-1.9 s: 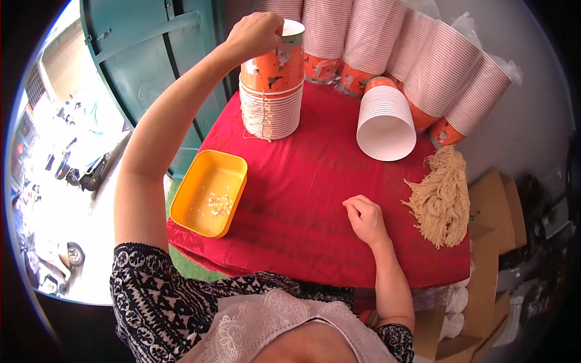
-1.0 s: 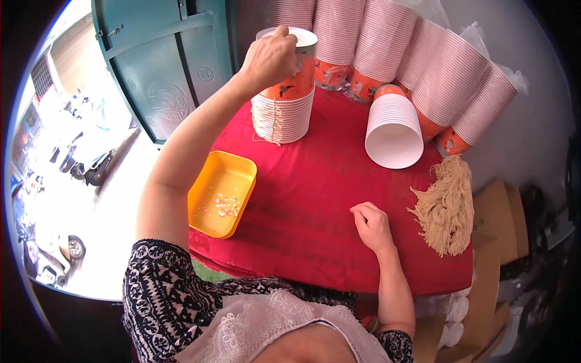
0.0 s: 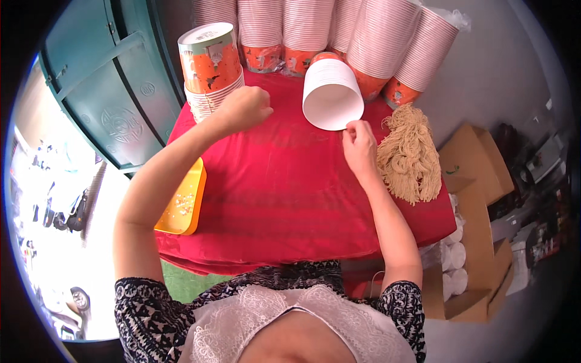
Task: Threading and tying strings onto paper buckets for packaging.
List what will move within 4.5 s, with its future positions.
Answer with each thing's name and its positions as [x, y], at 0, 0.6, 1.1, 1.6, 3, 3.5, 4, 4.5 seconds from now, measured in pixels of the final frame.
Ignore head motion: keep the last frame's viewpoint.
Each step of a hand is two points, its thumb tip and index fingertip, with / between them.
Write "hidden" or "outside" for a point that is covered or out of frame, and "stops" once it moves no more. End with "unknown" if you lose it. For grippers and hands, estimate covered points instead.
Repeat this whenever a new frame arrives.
orange paper bucket with white inside: [332, 105] [328, 105] [330, 112] [325, 163] [306, 166] [323, 161] [321, 163] [313, 167]
left hand: [266, 111]/[260, 109] [301, 100]/[294, 101] [298, 112]/[299, 101] [309, 173]/[311, 120] [302, 218]/[302, 209] [297, 210]/[294, 205] [292, 211]/[290, 208] [285, 209]/[284, 209]
right hand: [344, 132]/[348, 128] [354, 100]/[360, 97] [358, 112]/[357, 101] [356, 140]/[350, 132] [316, 214]/[319, 205] [297, 215]/[307, 210] [297, 214]/[302, 209] [295, 212]/[294, 207]

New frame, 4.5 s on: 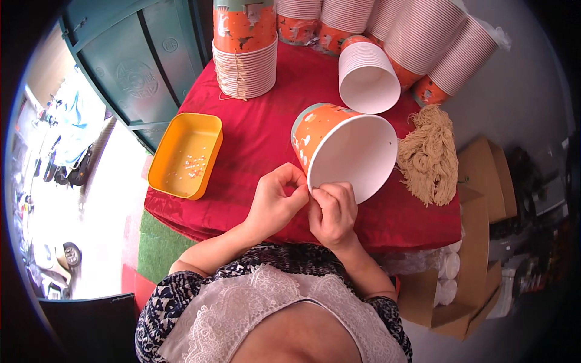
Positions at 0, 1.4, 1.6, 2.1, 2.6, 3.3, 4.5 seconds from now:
orange paper bucket with white inside: [344, 151] [297, 133] stops
piece of tan string: hidden hidden hidden hidden [395, 186] [370, 184] [370, 198]
left hand: [304, 189]/[302, 189] [170, 139]/[178, 137] [190, 146]/[200, 145] [244, 164]/[257, 164] [299, 208]/[307, 208] [329, 209]/[326, 204] [275, 175]/[275, 162]
right hand: [314, 194]/[316, 189] [412, 177]/[413, 176] [408, 174]/[410, 174] [408, 171]/[408, 172] [389, 177]/[388, 182] [358, 193]/[355, 199] [325, 210]/[329, 214]

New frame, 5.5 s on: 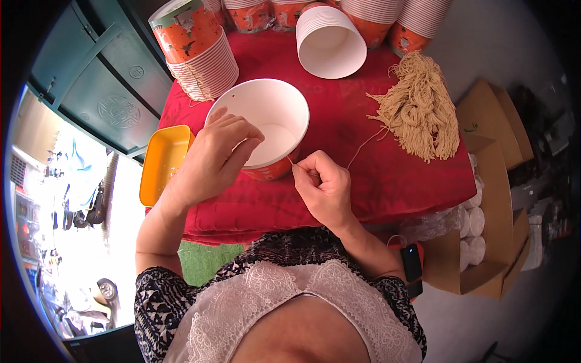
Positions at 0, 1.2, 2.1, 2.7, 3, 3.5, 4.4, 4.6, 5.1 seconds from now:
orange paper bucket with white inside: [261, 127] [257, 121] [257, 121] [257, 122] [256, 123] [255, 121] [272, 116] stops
piece of tan string: [350, 164] [342, 160] [365, 132] [350, 142] [355, 137] [354, 136] [305, 149] [303, 152] [309, 134]
left hand: [251, 143]/[254, 141] [289, 153]/[275, 157] [292, 149]/[289, 149] [292, 145]/[289, 145] [289, 149]/[286, 146] [285, 145]/[286, 138] [279, 140]/[276, 139] [276, 138]/[274, 137] [278, 131]/[278, 132]
right hand: [296, 169]/[305, 176] [290, 163]/[293, 164] [312, 145]/[304, 141] [299, 151]/[302, 149] [304, 140]/[304, 135] [303, 139]/[295, 127] [302, 164]/[300, 160] [305, 171]/[302, 169] [315, 150]/[317, 140]

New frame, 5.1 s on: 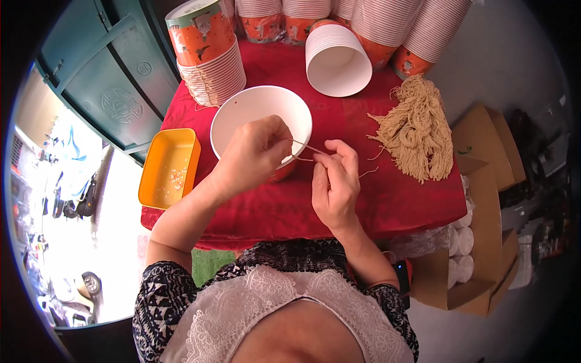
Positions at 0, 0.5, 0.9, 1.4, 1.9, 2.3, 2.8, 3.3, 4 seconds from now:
orange paper bucket with white inside: [262, 127] [262, 127] [262, 127] [262, 127] [262, 127] [262, 127] [262, 127] [262, 127] [285, 135]
piece of tan string: [313, 150] [317, 156] [322, 156] [314, 161] [313, 161] [317, 165] [314, 162] [327, 169] [332, 169]
left hand: [285, 145]/[284, 145] [297, 147]/[296, 149] [296, 148]/[295, 143] [296, 170]/[295, 163] [301, 174]/[302, 167] [300, 165]/[306, 158] [301, 162]/[302, 157] [299, 167]/[296, 162] [294, 164]/[292, 161]
right hand: [317, 165]/[320, 156] [318, 167]/[320, 168] [318, 169]/[321, 169] [319, 159]/[322, 156] [316, 157]/[319, 157] [313, 166]/[314, 162] [319, 164]/[312, 164] [340, 171]/[341, 168] [350, 169]/[351, 171]

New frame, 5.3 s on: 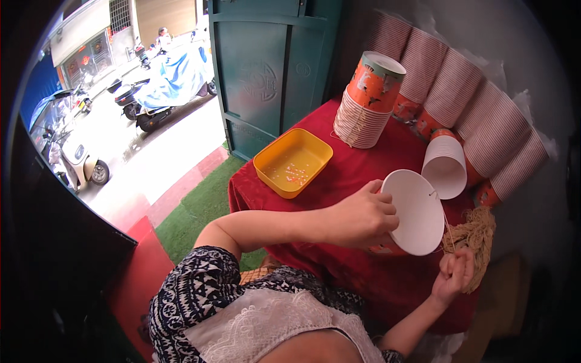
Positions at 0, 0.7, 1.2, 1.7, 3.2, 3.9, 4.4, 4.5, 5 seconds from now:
orange paper bucket with white inside: [409, 213] [398, 208] stops
piece of tan string: [448, 229] [431, 239] [389, 261] [388, 229] [386, 227] [410, 222] stops
left hand: [384, 241]/[382, 229] [383, 243]/[398, 227] [380, 266]/[380, 266] [359, 257]/[357, 259] [358, 256]/[355, 257] [362, 166]/[355, 166] [365, 132]/[360, 127] [367, 132]/[362, 126] [371, 132]/[366, 128]
right hand: [462, 256]/[455, 255] [456, 278]/[448, 275] [435, 246]/[420, 248] [423, 252]/[417, 250] [433, 226]/[444, 220] [435, 234]/[440, 233] [436, 233]/[441, 234] [434, 234]/[439, 234] [435, 226]/[437, 226]

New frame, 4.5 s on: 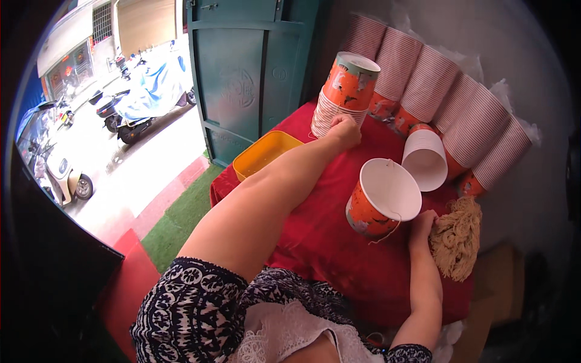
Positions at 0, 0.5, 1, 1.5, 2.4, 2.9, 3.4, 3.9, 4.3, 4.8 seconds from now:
piece of tan string: [397, 212] [397, 212] [390, 217] [422, 225] [416, 219] [415, 216] [414, 211] [409, 210] stops
left hand: [345, 130]/[340, 125] [348, 128]/[342, 126] [359, 207]/[369, 196] [358, 222]/[373, 210] [380, 245]/[389, 240] [378, 247]/[382, 241] [375, 220]/[383, 219] [365, 203]/[368, 197] [365, 204]/[367, 199] [374, 219]/[378, 220]
right hand: [422, 225]/[427, 224] [422, 217]/[424, 217] [380, 238]/[388, 233] [432, 245]/[423, 246] [417, 255]/[433, 251] [387, 248]/[390, 247] [382, 243]/[385, 249] [375, 236]/[381, 242] [376, 234]/[381, 241] [376, 227]/[381, 233]

